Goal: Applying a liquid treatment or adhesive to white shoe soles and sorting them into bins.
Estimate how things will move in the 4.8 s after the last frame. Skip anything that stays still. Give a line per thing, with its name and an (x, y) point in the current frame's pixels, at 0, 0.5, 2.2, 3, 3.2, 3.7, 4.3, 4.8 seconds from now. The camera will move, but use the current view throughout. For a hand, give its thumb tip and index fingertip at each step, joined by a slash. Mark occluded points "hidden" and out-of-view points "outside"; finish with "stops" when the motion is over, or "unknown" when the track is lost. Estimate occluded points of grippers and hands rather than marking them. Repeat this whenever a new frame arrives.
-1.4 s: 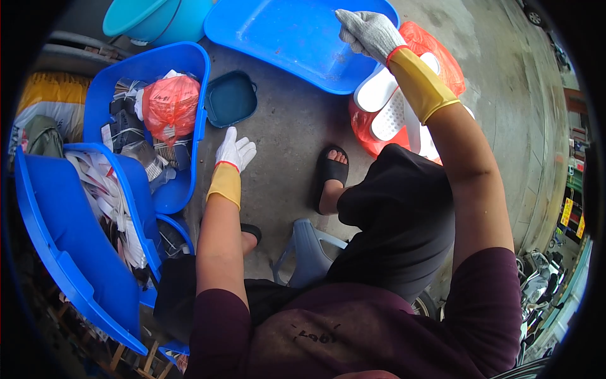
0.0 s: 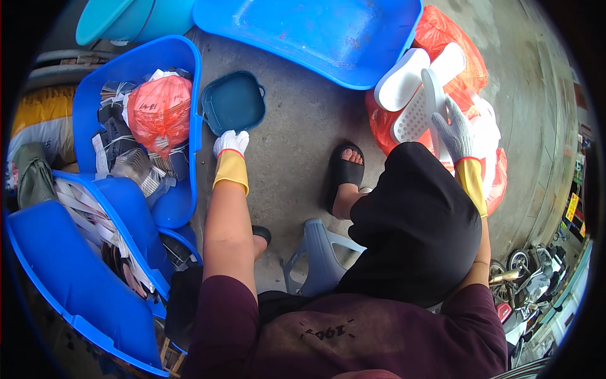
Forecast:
small dark teal basin: (233, 103) (242, 125) (242, 151) stops
white shoe sole: (432, 102) (432, 101) (429, 103) (432, 105) (448, 97) (493, 127) (190, 194) (242, 201)
left hand: (229, 131)/(227, 131) (241, 152)/(238, 152) (249, 189)/(244, 175) (211, 232)/(217, 211) (239, 224)/(244, 201) (300, 187)/(306, 142) (183, 200)/(177, 177) (234, 205)/(230, 190)
right hand: (432, 115)/(443, 97) (427, 115)/(439, 98) (388, 117)/(390, 104) (416, 81)/(439, 75) (437, 90)/(446, 86) (494, 149)/(468, 98) (285, 135)/(277, 126) (257, 148)/(250, 143)

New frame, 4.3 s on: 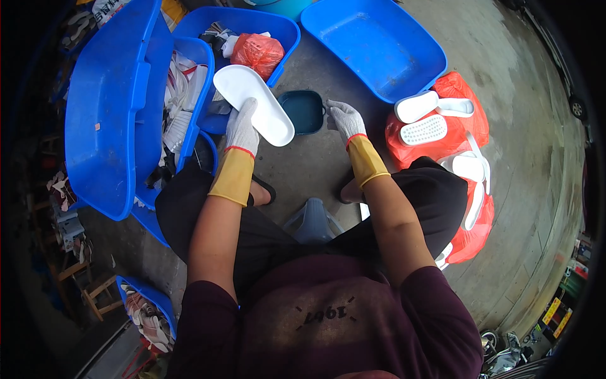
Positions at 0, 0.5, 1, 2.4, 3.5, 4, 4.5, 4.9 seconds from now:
white shoe sole: (254, 105) (275, 143) (280, 134) (300, 122) (285, 108) (292, 110) (287, 91) (275, 81)
left hand: (251, 100)/(250, 93) (270, 140)/(270, 135) (278, 129)/(278, 127) (285, 105)/(305, 107) (266, 101)/(299, 100) (279, 101)/(294, 99) (277, 96)/(295, 94) (271, 92)/(274, 83)
right hand: (329, 109)/(325, 103) (297, 126)/(292, 122) (306, 98)/(300, 97) (286, 81)/(282, 72) (287, 148)/(286, 147) (286, 82)/(287, 77) (283, 131)/(281, 127) (287, 115)/(284, 112)

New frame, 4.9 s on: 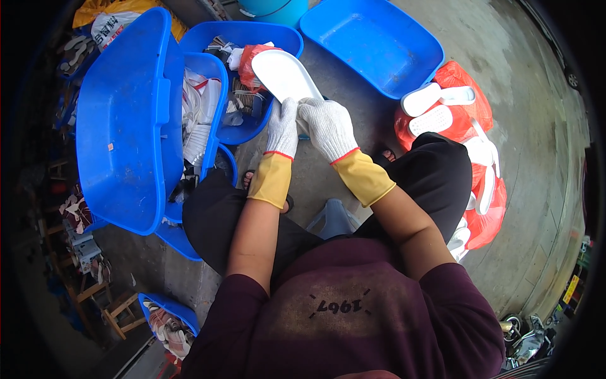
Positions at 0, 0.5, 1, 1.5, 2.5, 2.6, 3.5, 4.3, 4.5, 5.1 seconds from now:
white shoe sole: (291, 87) (321, 116) (308, 105) (304, 107) (315, 116) (318, 118) (300, 115) (321, 171) (319, 153) (283, 127)
left hand: (288, 97)/(289, 89) (317, 112)/(314, 103) (298, 113)/(301, 106) (297, 106)/(303, 103) (303, 112)/(303, 105) (307, 114)/(305, 108) (296, 108)/(285, 102) (321, 153)/(321, 147) (311, 136)/(316, 139) (287, 117)/(305, 115)
right hand: (306, 118)/(303, 116) (310, 72)/(293, 67) (307, 135)/(300, 116) (311, 104)/(304, 87) (322, 105)/(323, 76) (325, 100)/(326, 71) (319, 123)/(319, 108) (316, 124)/(310, 124) (326, 90)/(314, 83) (298, 138)/(282, 136)

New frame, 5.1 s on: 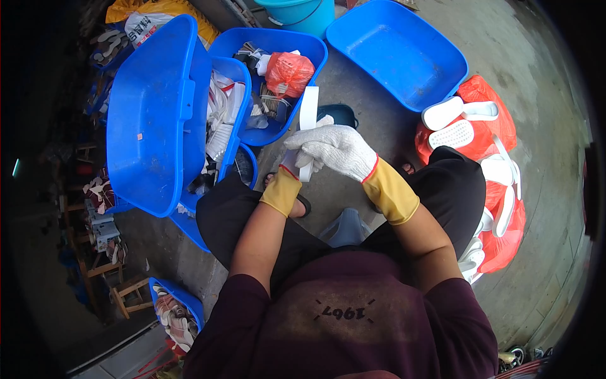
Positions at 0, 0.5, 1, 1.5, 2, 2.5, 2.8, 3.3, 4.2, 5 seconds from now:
white shoe sole: (308, 131) (313, 139) (313, 115) (315, 111) (320, 97) (294, 130) (294, 131) (314, 137) (312, 149) (312, 156)
left hand: (314, 122)/(332, 123) (318, 131)/(361, 144) (258, 119)/(307, 110) (242, 122)/(291, 102) (257, 126)/(293, 111) (265, 125)/(307, 113) (269, 130)/(302, 119) (292, 139)/(311, 126) (302, 143)/(318, 142) (303, 150)/(322, 157)
right hand: (316, 140)/(303, 137) (356, 91)/(339, 80) (361, 90)/(347, 79) (365, 90)/(352, 79) (356, 97)/(353, 73) (310, 174)/(292, 165) (314, 152)/(302, 140) (298, 145)/(295, 135) (315, 127)/(311, 130) (344, 139)/(339, 137)

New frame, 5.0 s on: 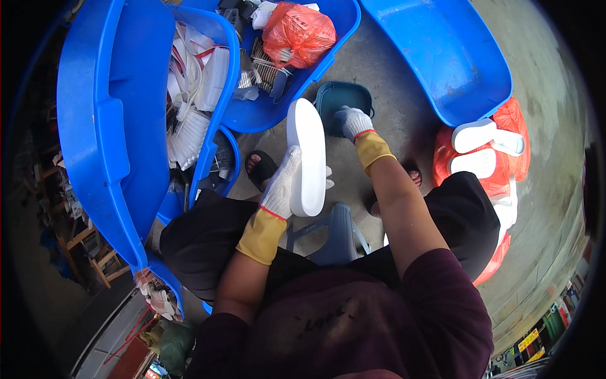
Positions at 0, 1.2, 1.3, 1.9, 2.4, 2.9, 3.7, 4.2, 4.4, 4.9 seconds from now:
white shoe sole: (307, 156) (336, 139) (336, 136) (333, 108) (325, 115) (337, 121) (370, 88) (365, 95) (352, 90) (373, 113)
left hand: (296, 152)/(318, 155) (311, 158)/(354, 153) (312, 155)/(351, 148) (313, 132)/(354, 129) (307, 130)/(343, 119) (317, 159)/(361, 148) (372, 120)/(405, 126) (379, 122)/(403, 118) (362, 109)/(377, 104) (409, 125)/(396, 106)
right hand: (345, 119)/(338, 115) (346, 127)/(338, 127) (346, 121)/(338, 119) (332, 196)/(319, 193) (330, 135)/(321, 126) (366, 130)/(355, 121) (394, 163)/(381, 150) (417, 145)/(409, 136) (384, 186)/(377, 182) (432, 127)/(424, 116)

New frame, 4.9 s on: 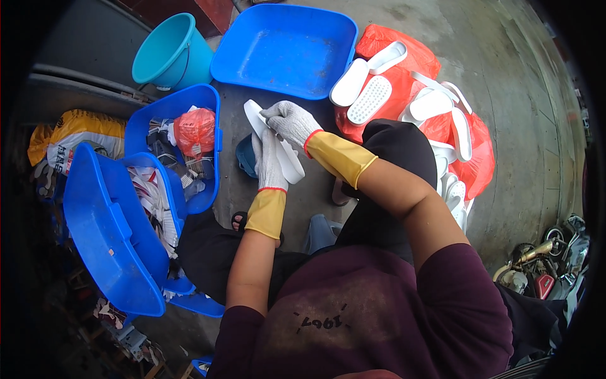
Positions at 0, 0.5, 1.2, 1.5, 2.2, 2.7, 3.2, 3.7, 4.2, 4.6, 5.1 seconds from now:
white shoe sole: (275, 141) (287, 78) stops
white shoe sole: (349, 82) (349, 82) (315, 69) (262, 115) (262, 198) (255, 198) (234, 176) (237, 179) (240, 157) (266, 166) (281, 153)
left hand: (263, 129)/(261, 126) (307, 91)/(307, 104) (292, 73)/(287, 69) (240, 113)/(235, 105) (252, 194)/(264, 186) (240, 195)/(259, 186) (222, 189)/(238, 169) (220, 186)/(234, 167) (232, 178)/(248, 153) (236, 176)/(263, 155) (258, 154)/(281, 140)
right hand: (271, 117)/(267, 116) (357, 23)/(349, 17) (339, 70)/(328, 51) (284, 120)/(269, 100) (259, 182)/(256, 177) (266, 163)/(260, 163) (239, 190)/(244, 192) (242, 185)/(243, 187) (232, 170)/(229, 167) (258, 153)/(263, 151) (271, 157)/(272, 163)

